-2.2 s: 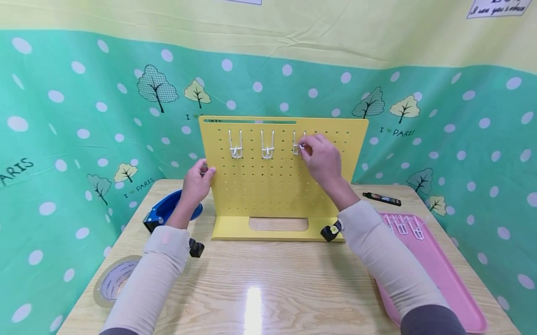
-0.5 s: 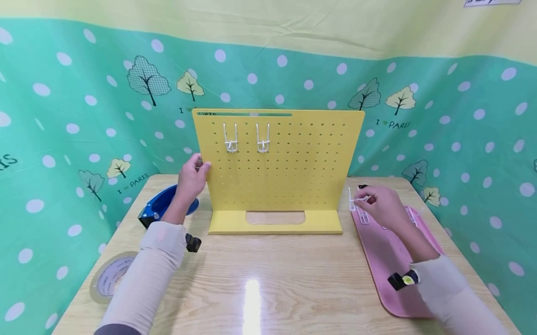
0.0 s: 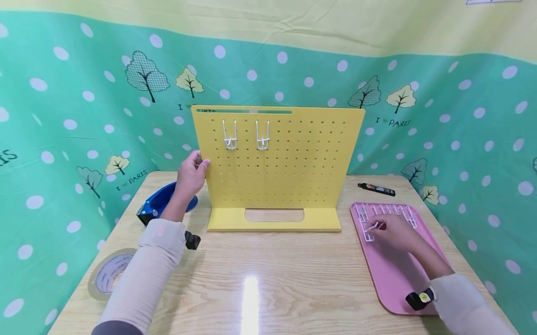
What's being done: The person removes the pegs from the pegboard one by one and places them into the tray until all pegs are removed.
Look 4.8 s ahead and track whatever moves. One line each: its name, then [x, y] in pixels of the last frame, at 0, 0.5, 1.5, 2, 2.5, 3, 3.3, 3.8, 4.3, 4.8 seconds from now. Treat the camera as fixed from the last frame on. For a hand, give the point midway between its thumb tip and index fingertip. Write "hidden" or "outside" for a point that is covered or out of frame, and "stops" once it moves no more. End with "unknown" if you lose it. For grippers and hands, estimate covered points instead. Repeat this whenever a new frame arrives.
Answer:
right hand: [366, 233] [369, 238] [381, 222] [365, 199] [321, 167] [285, 143] [265, 140] [257, 138] [259, 138] [264, 139]

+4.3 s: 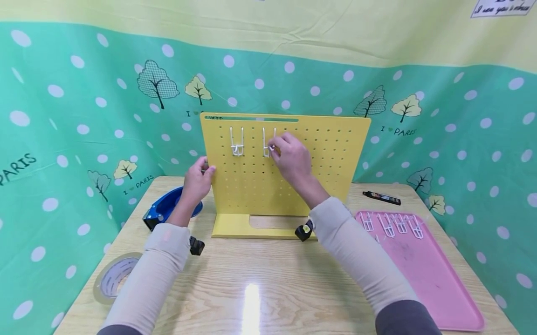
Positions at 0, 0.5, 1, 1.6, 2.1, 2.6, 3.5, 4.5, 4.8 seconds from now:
white wire pegboard hook: [268, 144] [273, 145] [299, 157] [342, 173] [373, 192] [394, 225] [397, 252] stops
right hand: [265, 145] [270, 147] [297, 160] [341, 175] [373, 193] [396, 227] [397, 256] [396, 219] [373, 207]

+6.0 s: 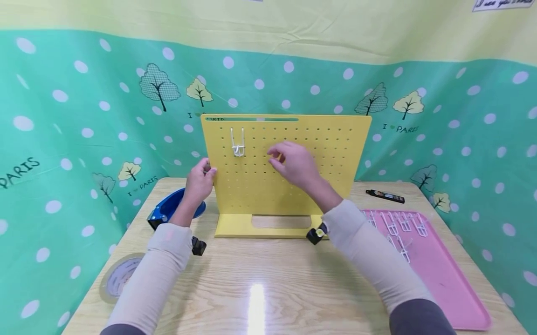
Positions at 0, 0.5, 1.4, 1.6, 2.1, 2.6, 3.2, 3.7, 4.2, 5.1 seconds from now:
white wire pegboard hook: [238, 144] [238, 145] [237, 144] [236, 143] [242, 149] [278, 155] [335, 173] [381, 188] [410, 207] [418, 247]
right hand: [265, 157] [235, 147] [233, 144] [231, 144] [239, 151] [275, 158] [332, 176] [380, 191] [410, 211] [419, 249]

